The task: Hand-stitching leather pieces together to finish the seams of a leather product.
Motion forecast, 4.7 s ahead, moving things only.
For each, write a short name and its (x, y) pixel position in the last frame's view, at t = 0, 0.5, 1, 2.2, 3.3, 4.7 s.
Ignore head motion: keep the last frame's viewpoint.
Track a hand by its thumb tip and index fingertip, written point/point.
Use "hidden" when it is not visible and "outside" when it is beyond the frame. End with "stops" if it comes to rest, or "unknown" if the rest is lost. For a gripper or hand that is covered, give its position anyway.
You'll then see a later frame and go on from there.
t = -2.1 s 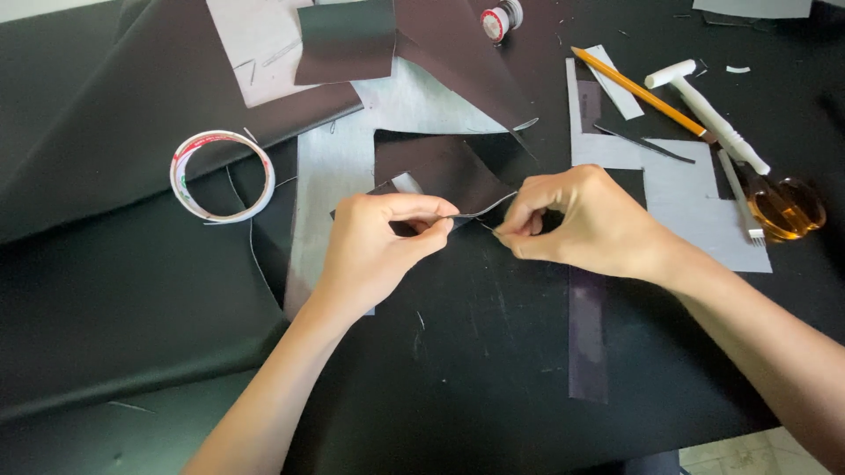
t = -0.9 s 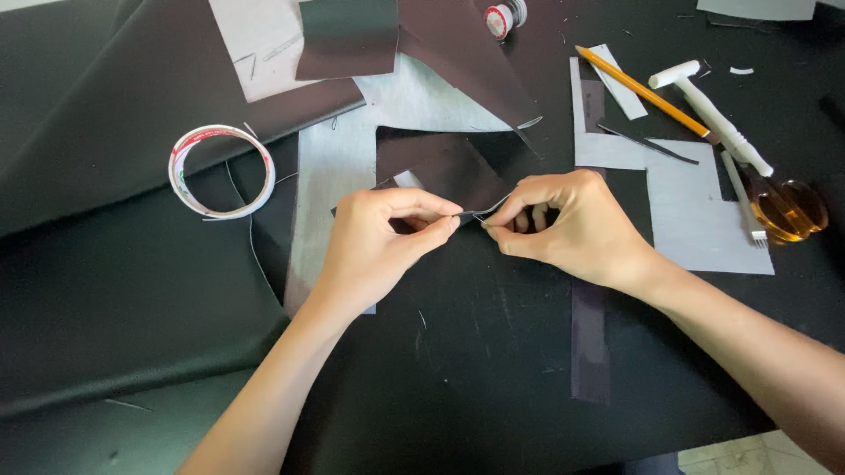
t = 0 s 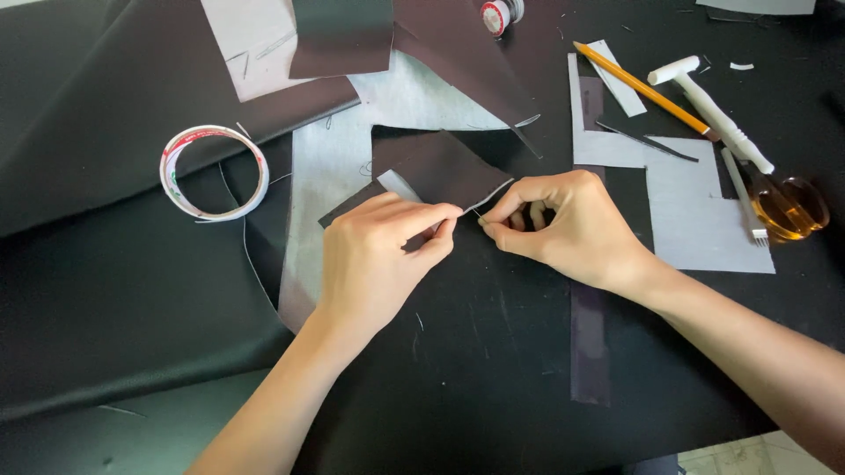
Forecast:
black leather piece with a grey stripe: (420, 182) (417, 189) (434, 193) stops
sewing needle with dark thread: (479, 216) (479, 219) hidden hidden hidden (496, 208)
left hand: (453, 217)/(457, 217) (461, 237)/(469, 227) (462, 238)/(492, 226) (464, 249)/(489, 226) (458, 226)/(487, 213) (461, 239)/(481, 231)
right hand: (492, 229)/(483, 227) (494, 226)/(479, 219) (491, 229)/(492, 219) (484, 233)/(486, 226) (485, 214)/(479, 202) (506, 215)/(500, 205)

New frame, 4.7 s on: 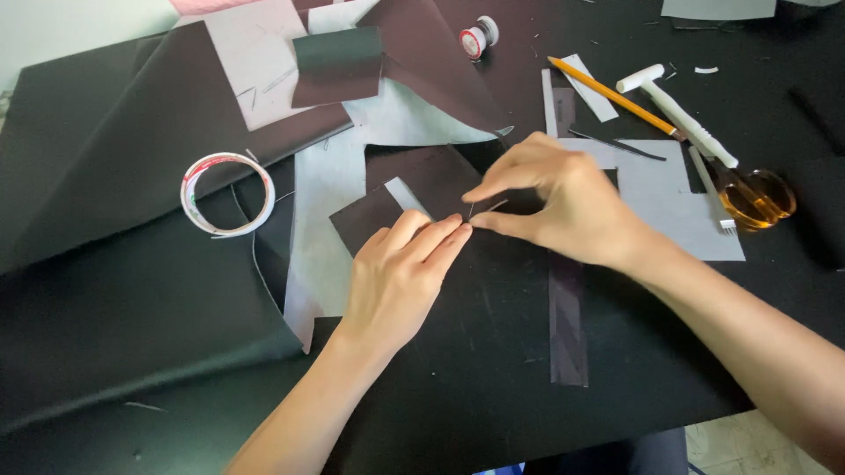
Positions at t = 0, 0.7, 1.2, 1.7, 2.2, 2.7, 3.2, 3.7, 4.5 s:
black leather piece with a grey stripe: (413, 203) (418, 200) (426, 201) (434, 201) (466, 241) (496, 290) (443, 206) (425, 206) (423, 206)
sewing needle with dark thread: (471, 211) hidden hidden (650, 74) (620, 53) (593, 67) (625, 42) (499, 154) (495, 241)
left hand: (445, 241)/(462, 233) (445, 243)/(465, 234) (449, 243)/(474, 231) (450, 233)/(469, 226) (441, 235)/(452, 219) (458, 263)/(466, 244) (463, 244)/(464, 239) (450, 259)/(454, 255) (450, 260)/(452, 257)
right hand: (481, 217)/(474, 208) (546, 124)/(538, 124) (680, 33)/(688, 45) (669, 19)/(666, 46) (618, 50)/(607, 73) (592, 70)/(589, 91) (628, 46)/(617, 63) (509, 158)/(505, 168) (503, 222)/(504, 239)

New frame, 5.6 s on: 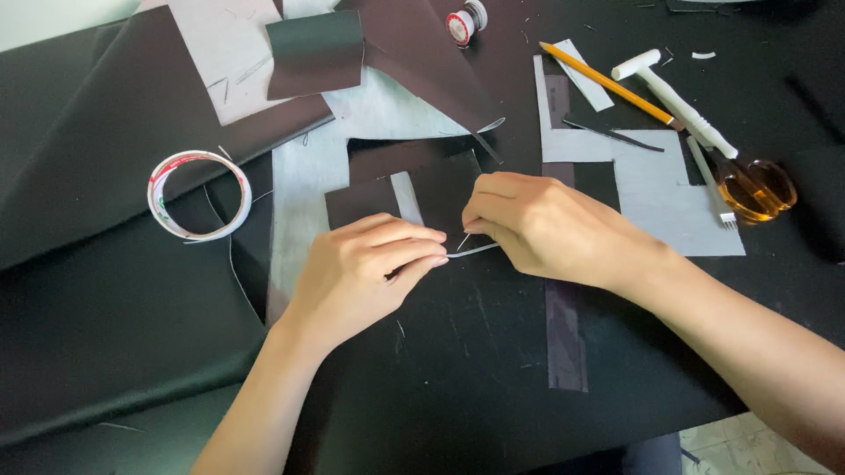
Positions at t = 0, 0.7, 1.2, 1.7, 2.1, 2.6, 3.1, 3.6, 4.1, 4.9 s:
black leather piece with a grey stripe: (412, 206) (415, 203) (417, 195) (414, 195) (417, 192) (410, 190) (417, 199) (417, 195) (392, 180) (393, 181)
sewing needle with dark thread: (463, 240) (452, 242) (446, 231) (450, 228) (439, 255) (424, 246) (429, 243) (434, 241) (438, 238) (438, 215)
left hand: (438, 254)/(442, 257) (434, 230)/(434, 239) (427, 220)/(432, 224) (427, 223)/(435, 225) (430, 226)/(435, 228) (424, 218)/(429, 220) (419, 214)/(426, 221) (421, 218)/(426, 220) (421, 230)/(417, 204) (414, 223)/(418, 205)
right hand: (476, 224)/(474, 227) (447, 224)/(452, 236) (454, 212)/(447, 217) (457, 209)/(462, 214) (443, 233)/(444, 236) (427, 232)/(425, 231) (399, 385)/(398, 404) (410, 410)/(407, 399) (434, 247)/(438, 232) (441, 232)/(437, 225)

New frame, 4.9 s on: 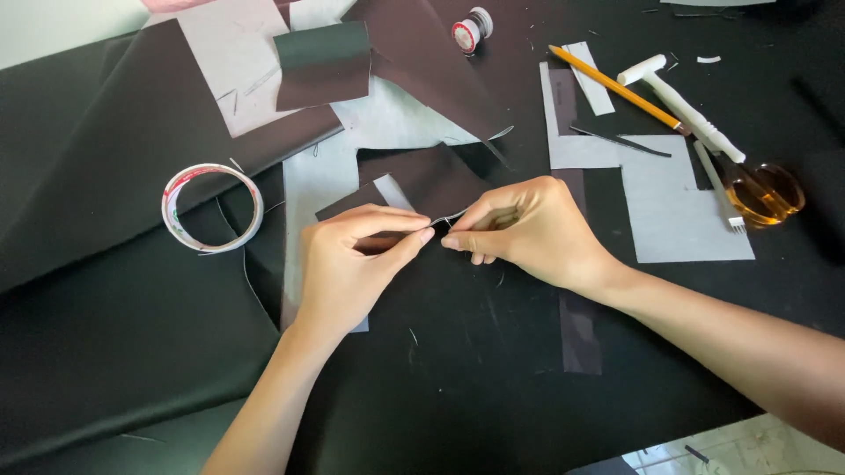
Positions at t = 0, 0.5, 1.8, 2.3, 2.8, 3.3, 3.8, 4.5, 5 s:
left hand: (425, 234)/(428, 216) (424, 232)/(426, 217) (431, 243)/(448, 238) (435, 231)/(435, 223) (433, 226)/(432, 214) (426, 223)/(435, 214) (432, 247)/(456, 233) (430, 239)/(446, 226) (432, 243)/(451, 226)
right hand: (451, 242)/(447, 235) (457, 242)/(449, 237) (457, 236)/(452, 225) (455, 235)/(447, 225) (458, 232)/(448, 223) (456, 234)/(447, 223) (469, 224)/(452, 220) stops

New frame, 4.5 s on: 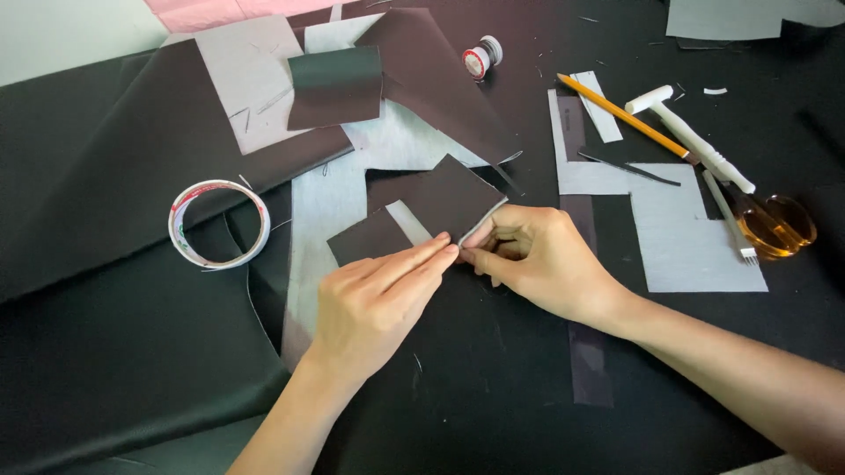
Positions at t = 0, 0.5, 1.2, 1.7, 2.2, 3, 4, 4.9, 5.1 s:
black leather piece with a grey stripe: (417, 220) (415, 220) (418, 227) (415, 219) (414, 216) (413, 216) (407, 231) (406, 240) (406, 240)
left hand: (437, 265)/(454, 252) (439, 269)/(459, 252) (445, 273)/(465, 261) (432, 253)/(452, 245) (430, 246)/(435, 229) (431, 248)/(434, 230) (451, 267)/(466, 254) stops

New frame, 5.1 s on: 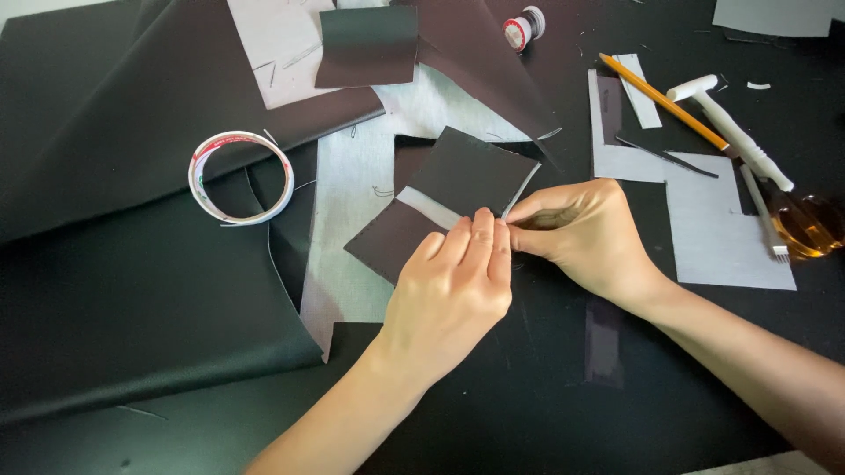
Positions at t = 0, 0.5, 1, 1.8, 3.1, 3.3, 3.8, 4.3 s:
black leather piece with a grey stripe: (442, 208) (440, 210) (456, 204) (449, 200) (444, 201) (441, 201) (460, 201) (472, 202)
sewing needle with dark thread: hidden hidden hidden hidden (496, 214) (498, 212) (524, 204) (769, 41)
left hand: (488, 242)/(502, 227) (478, 242)/(493, 227) (473, 238)/(498, 224) (480, 236)/(503, 221) (489, 246)/(485, 237) (487, 243)/(486, 238) (493, 247)/(501, 242) (478, 251)/(496, 249)
right hand: (495, 239)/(499, 226) (502, 236)/(502, 218) (500, 231)/(497, 219) (499, 229)/(501, 218) (652, 68)/(648, 78) (513, 213)/(513, 202) (530, 188)/(521, 190) (780, 21)/(765, 56)

